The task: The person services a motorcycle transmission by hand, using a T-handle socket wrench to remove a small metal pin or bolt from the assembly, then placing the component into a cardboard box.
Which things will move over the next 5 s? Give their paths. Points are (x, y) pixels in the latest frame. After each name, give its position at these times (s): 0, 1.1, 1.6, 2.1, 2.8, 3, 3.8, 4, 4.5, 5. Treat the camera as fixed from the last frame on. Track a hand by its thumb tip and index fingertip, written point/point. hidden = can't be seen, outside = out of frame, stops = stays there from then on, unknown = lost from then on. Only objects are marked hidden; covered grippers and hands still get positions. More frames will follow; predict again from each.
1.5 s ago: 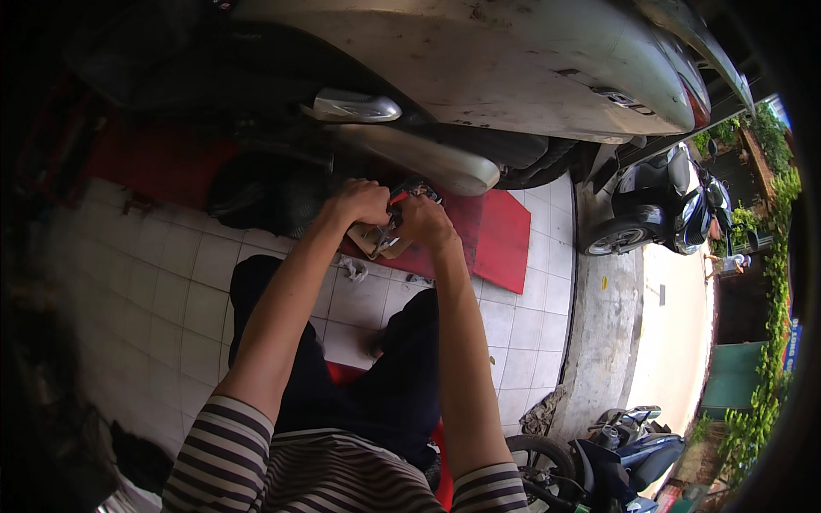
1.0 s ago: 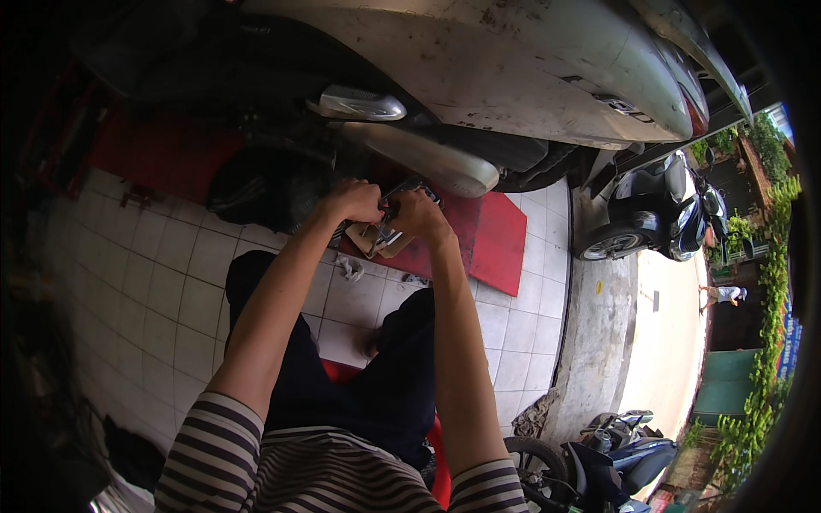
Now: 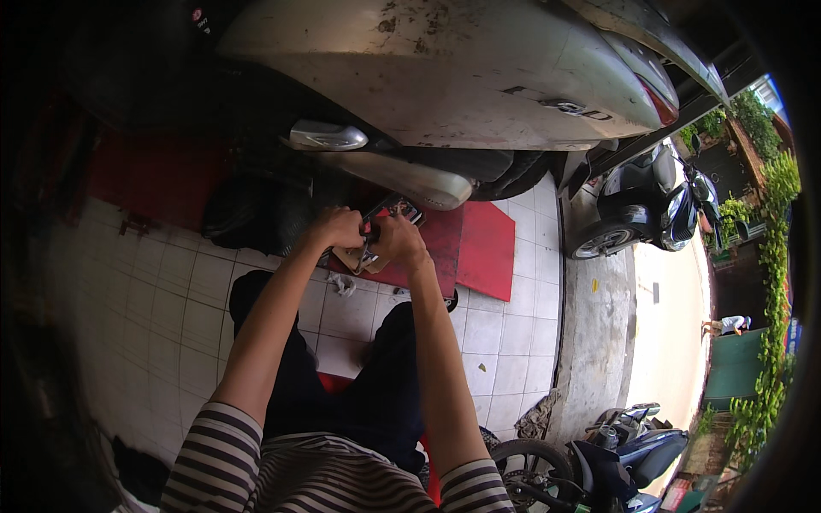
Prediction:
T-handle socket wrench: (368, 232) (374, 240) (392, 240) (392, 237) (391, 244) (392, 243) (383, 233) stops
left hand: (354, 243)/(355, 234) (359, 250)/(356, 238) (377, 249)/(376, 237) (378, 244)/(377, 233) (379, 247)/(379, 236) (379, 248)/(377, 235) (370, 237)/(368, 226) stops
right hand: (373, 243)/(374, 227) (376, 250)/(383, 240) (393, 248)/(392, 227) (392, 244)/(394, 231) (392, 254)/(396, 242) (387, 258)/(391, 249) (385, 243)/(385, 228) (385, 243)/(386, 229) (385, 241)/(384, 227) (386, 235)/(387, 225)

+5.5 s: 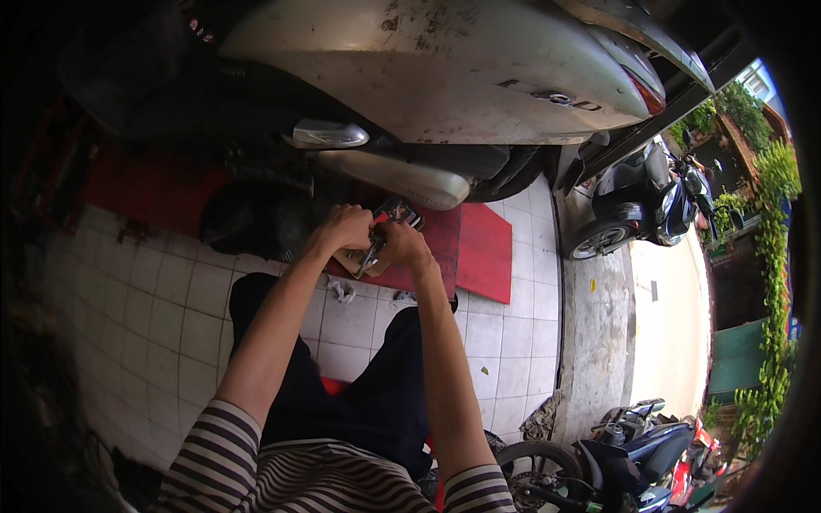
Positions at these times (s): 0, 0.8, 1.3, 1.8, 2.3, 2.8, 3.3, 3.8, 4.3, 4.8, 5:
T-handle socket wrench: (375, 241) (325, 244) (321, 243) (368, 256) (375, 259) (371, 258) (365, 253) (417, 338) (438, 396) (440, 410) (446, 428)
small metal bolt: hidden hidden hidden hidden hidden hidden hidden (312, 300) (339, 340) (337, 377) (345, 404)
left hand: (361, 240)/(364, 230) (320, 250)/(316, 246) (322, 252)/(315, 248) (323, 271)/(316, 250) (356, 281)/(355, 272) (349, 271)/(346, 268) (343, 256)/(336, 256) (312, 304)/(313, 305) (339, 343)/(339, 335) (336, 382)/(337, 373) (343, 409)/(343, 400)
right hand: (374, 249)/(377, 232) (335, 252)/(342, 242) (333, 253)/(337, 245) (367, 257)/(376, 248) (385, 268)/(391, 262) (379, 268)/(385, 259) (375, 264)/(381, 257) (463, 357)/(455, 368) (515, 418)/(509, 422) (524, 420)/(520, 424) (529, 433)/(526, 436)

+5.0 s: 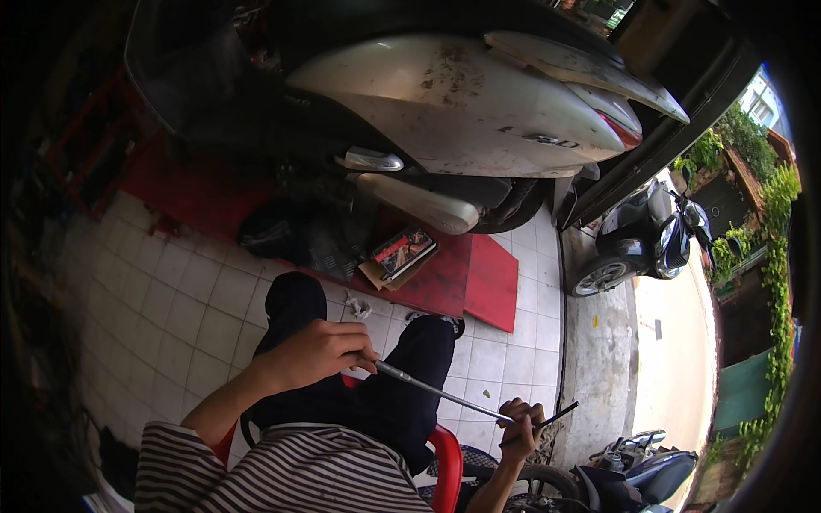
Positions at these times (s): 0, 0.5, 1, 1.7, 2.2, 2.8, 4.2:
T-handle socket wrench: (452, 398) (435, 401) (419, 369) (366, 352) (359, 361) (352, 368) (407, 293)
small metal bolt: (371, 362) (375, 369) (392, 290) (363, 262) (372, 273) (366, 276) hidden
left hand: (369, 366)/(370, 359) (374, 375)/(372, 366) (395, 317)/(392, 326) (373, 297)/(360, 279) (376, 304)/(369, 288) (367, 299)/(364, 284) (420, 230)/(422, 220)
right hand: (524, 416)/(522, 421) (498, 424)/(490, 432) (424, 435)/(416, 435) (365, 400)/(356, 402) (348, 413)/(347, 403) (334, 418)/(342, 401) (397, 307)/(398, 303)

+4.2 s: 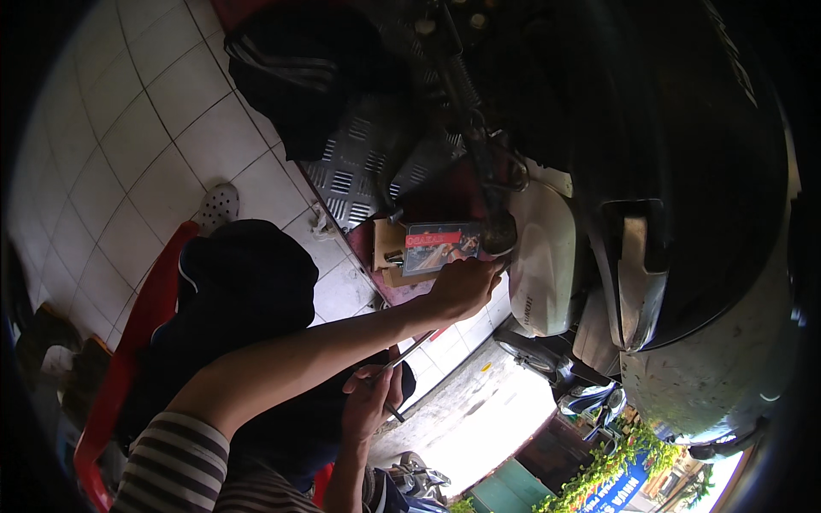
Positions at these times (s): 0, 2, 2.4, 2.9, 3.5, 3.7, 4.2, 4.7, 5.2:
T-handle socket wrench: (413, 349) (443, 320) (430, 306) (424, 305) (409, 330) (410, 341) (407, 380) (477, 322) (483, 328)
left hand: (497, 278)/(507, 262) (399, 258)/(416, 249) (392, 247)/(420, 240) (368, 245)/(404, 230) (273, 319)/(295, 283) (271, 309)/(294, 275) (277, 319)/(299, 291) (335, 321)/(350, 304) (385, 248)/(379, 237)
right hand: (391, 370)/(392, 344) (405, 362)/(393, 355) (392, 353)/(393, 342) (393, 350)/(395, 339) (401, 366)/(392, 360) (392, 378)/(383, 376) (388, 389)/(387, 385) (458, 337)/(449, 336) (472, 335)/(460, 342)

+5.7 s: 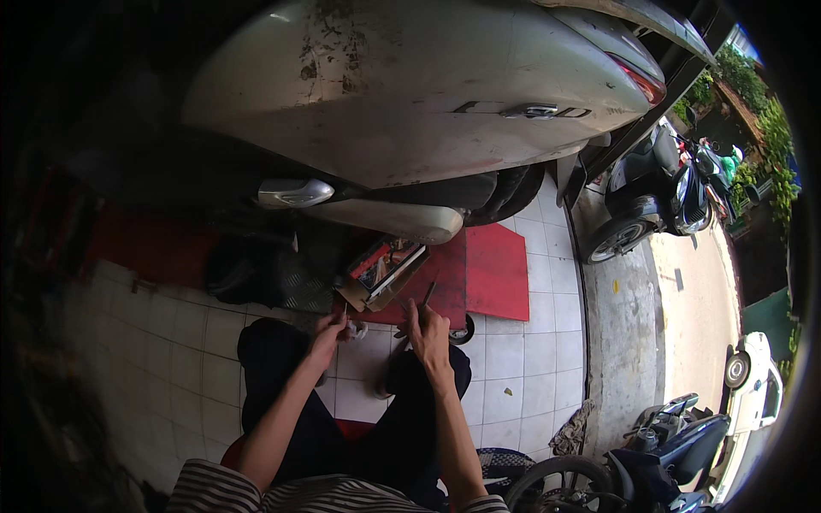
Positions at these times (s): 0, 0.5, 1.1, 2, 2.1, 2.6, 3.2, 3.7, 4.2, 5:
T-handle socket wrench: (426, 298) (399, 390) (383, 435) (357, 416) (357, 413) (367, 421) (332, 412) (383, 346) (395, 323) (392, 331)
small metal bolt: (345, 309) (342, 286) (333, 326) (347, 302) (354, 309) (381, 322) (334, 318) (382, 260) hidden hidden
left hand: (348, 313)/(351, 317) (336, 299)/(347, 295) (329, 311)/(343, 308) (352, 333)/(359, 331) (358, 336)/(366, 333) (383, 355)/(388, 330) (342, 345)/(343, 327) (387, 281)/(391, 271) (390, 245)/(389, 234) (392, 244)/(392, 234)
right hand: (416, 303)/(417, 319) (450, 457)/(427, 462) (438, 495)/(416, 493) (370, 484)/(366, 487) (358, 485)/(356, 486) (352, 489)/(356, 482) (329, 475)/(325, 466) (385, 390)/(375, 377) (401, 347)/(387, 339) (397, 351)/(385, 341)

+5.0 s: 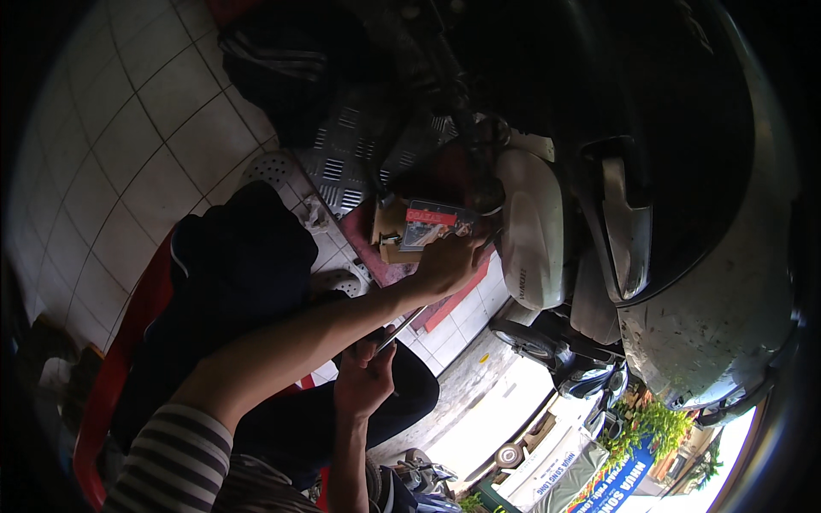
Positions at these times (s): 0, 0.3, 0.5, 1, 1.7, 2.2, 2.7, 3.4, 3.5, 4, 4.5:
T-handle socket wrench: (404, 324) (406, 322) (404, 324) (418, 315) (424, 278) (424, 270) (422, 274) (422, 276) (425, 277) (419, 274) (427, 275)
left hand: (486, 250)/(489, 235) (487, 247)/(489, 233) (487, 249)/(488, 236) (483, 247)/(483, 232) (411, 295)/(405, 301) (401, 295)/(402, 286) (399, 319)/(394, 313) (390, 322)/(392, 304) (394, 323)/(398, 306) (389, 315)/(395, 299) (387, 321)/(397, 305)
right hand: (393, 350)/(387, 326) (396, 346)/(390, 322) (396, 347)/(389, 323) (406, 342)/(405, 316) (356, 374)/(334, 346) (436, 276)/(424, 276) (426, 268)/(417, 269) (413, 280)/(407, 287) (414, 281)/(406, 289) (404, 282)/(402, 280) (412, 283)/(407, 287)

